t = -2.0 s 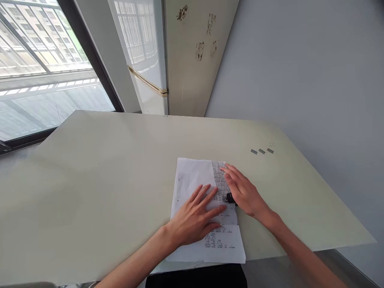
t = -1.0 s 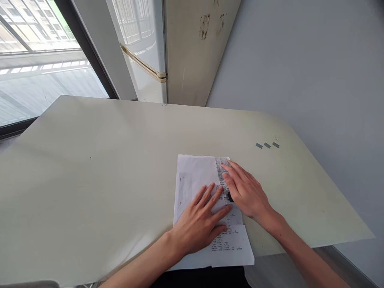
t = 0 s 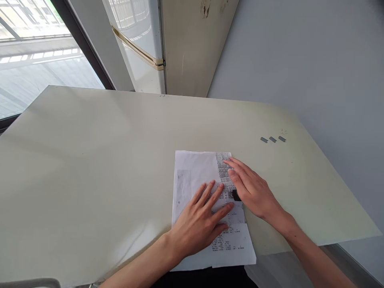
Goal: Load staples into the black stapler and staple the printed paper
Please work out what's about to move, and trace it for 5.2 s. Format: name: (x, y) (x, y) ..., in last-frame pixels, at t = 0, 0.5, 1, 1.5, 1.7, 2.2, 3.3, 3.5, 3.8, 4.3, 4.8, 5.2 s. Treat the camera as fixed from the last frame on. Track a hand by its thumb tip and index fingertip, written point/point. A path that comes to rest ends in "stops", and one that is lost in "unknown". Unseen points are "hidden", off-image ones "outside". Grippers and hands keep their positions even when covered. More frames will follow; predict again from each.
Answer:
black stapler: (239, 195) (238, 197) (237, 196) (237, 196) (237, 196) (255, 195) (289, 196) (316, 199) (330, 192) (231, 150) (214, 152) (211, 153)
printed paper sheets: (208, 205) (208, 205) (208, 205) (208, 205) (208, 205) (208, 205) (218, 198) (259, 198) (289, 190) (286, 190) stops
left hand: (227, 226)/(234, 204) (227, 227)/(233, 205) (227, 227)/(234, 204) (227, 228)/(233, 205) (227, 228)/(233, 205) (226, 225)/(235, 203) (208, 215)/(218, 192) (253, 207)/(256, 190) (292, 198)/(287, 185) (191, 144)/(192, 145) (196, 158)/(198, 152) (189, 149)/(189, 140)
right hand: (231, 171)/(223, 164) (230, 172)/(223, 164) (229, 171)/(223, 164) (230, 171)/(222, 164) (229, 173)/(222, 165) (225, 173)/(222, 159) (305, 206)/(296, 196) (336, 209)/(321, 199) (353, 203)/(333, 192) (241, 153)/(234, 149) (220, 152)/(215, 147) (230, 144)/(218, 144)

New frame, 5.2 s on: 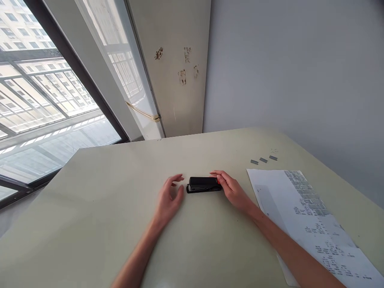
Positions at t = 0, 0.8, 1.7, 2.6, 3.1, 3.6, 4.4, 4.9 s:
black stapler: (204, 185) (204, 184) (198, 197) (201, 190) (204, 179) (171, 164) (171, 160) (171, 160)
strip of staples: hidden hidden hidden hidden (162, 194) (161, 196) (183, 194) (266, 162)
left hand: (182, 185)/(182, 176) (170, 176)/(176, 177) (168, 181)/(172, 176) (180, 191)/(181, 186) (158, 180)/(162, 178) (151, 182)/(160, 176) (163, 183)/(177, 177) (164, 181)/(175, 175)
right hand: (219, 175)/(210, 175) (208, 187)/(207, 181) (206, 188)/(197, 198) (206, 187)/(199, 193) (205, 182)/(206, 180) (172, 167)/(174, 163) (186, 197)/(182, 192) (267, 163)/(266, 160)

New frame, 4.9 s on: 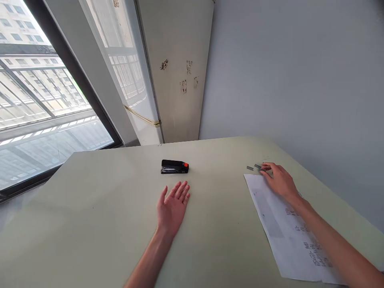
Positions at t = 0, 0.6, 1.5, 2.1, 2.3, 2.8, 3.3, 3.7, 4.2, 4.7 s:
black stapler: (175, 167) (175, 167) (175, 167) (175, 167) (175, 167) (175, 167) (175, 167) (175, 166) (213, 184) (250, 215)
printed paper sheets: (290, 222) (290, 222) (204, 234) (180, 234) stops
left hand: (169, 187)/(178, 181) (171, 186)/(179, 182) (197, 239)/(195, 213) (156, 220)/(151, 198) (157, 203)/(152, 187) (162, 194)/(159, 188) (165, 184)/(160, 172) (179, 166)/(175, 162) (214, 187)/(211, 181) (251, 223)/(246, 211)
right hand: (263, 170)/(262, 167) (305, 219)/(301, 200) (260, 238)/(258, 212) (259, 237)/(256, 214) (259, 237)/(256, 215) (258, 236)/(255, 215) (258, 236)/(254, 216) (258, 236)/(254, 217) (259, 235)/(254, 216) (273, 209)/(263, 205)

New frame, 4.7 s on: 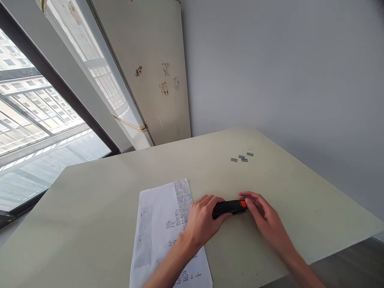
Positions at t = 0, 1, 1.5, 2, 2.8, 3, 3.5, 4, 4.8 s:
strip of staples: (234, 160) (234, 160) (216, 160) (199, 166) (169, 175) stops
strip of staples: (244, 160) (244, 160) (221, 161) (203, 166) (175, 172) stops
pair of staple strips: (246, 155) (246, 155) (221, 158) (177, 165) (172, 169) stops
left hand: (228, 215)/(224, 204) (199, 214)/(201, 211) (199, 213)/(201, 213) (199, 217)/(201, 216) (203, 223)/(204, 214) (208, 223)/(209, 212) (214, 215)/(212, 211) (207, 215)/(205, 212) (182, 222)/(180, 202)
right hand: (247, 200)/(242, 196) (240, 165)/(251, 151) (213, 160)/(214, 154) (172, 168)/(169, 167) (231, 191)/(224, 192) (237, 195)/(229, 198) (240, 196)/(230, 198) (232, 212)/(229, 203) (231, 212)/(229, 205)

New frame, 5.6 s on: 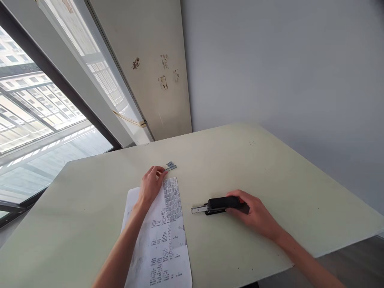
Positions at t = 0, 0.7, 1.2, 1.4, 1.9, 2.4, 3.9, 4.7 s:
black stapler: (227, 205) (227, 206) (227, 205) (227, 204) (227, 204) (228, 204) (223, 211) (223, 212)
printed paper sheets: (154, 234) (154, 234) (154, 234) (154, 234) (154, 234) (154, 234) (156, 238) (191, 240)
strip of staples: (167, 170) (186, 198) (195, 209) (196, 210) (196, 210) (198, 210) hidden hidden
left hand: (168, 171)/(167, 173) (186, 201)/(187, 197) (189, 211)/(193, 210) (191, 212)/(195, 210) (192, 212)/(195, 211) (195, 212)/(198, 210) (160, 182)/(157, 182) (187, 179)/(187, 184)
right hand: (228, 208)/(227, 201) (229, 208)/(227, 201) (229, 207)/(227, 201) (229, 207)/(227, 201) (229, 207)/(227, 201) (229, 207)/(228, 201) (229, 203)/(222, 196) (210, 193)/(207, 185)

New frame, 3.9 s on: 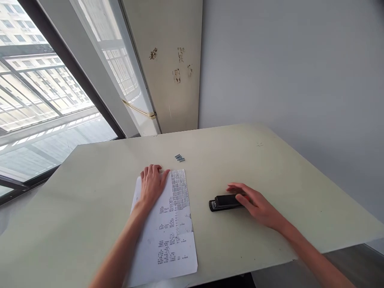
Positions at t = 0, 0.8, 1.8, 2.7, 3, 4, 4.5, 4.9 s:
black stapler: (229, 202) (230, 203) (226, 203) (226, 205) (225, 205) (235, 202) (232, 205) (251, 202)
printed paper sheets: (163, 222) (197, 226) (187, 223) stops
left hand: (169, 170)/(165, 171) (195, 171)/(194, 176) (220, 242)/(222, 215) (225, 244)/(224, 214) (224, 243)/(224, 214) (224, 244)/(223, 214) (213, 248)/(215, 217) (195, 237)/(198, 210)
right hand: (236, 195)/(229, 189) (219, 185)/(216, 178) (212, 182)/(210, 177) (211, 185)/(210, 179) (211, 186)/(210, 180) (208, 190)/(205, 179) (226, 210)/(221, 195) (254, 206)/(252, 197)

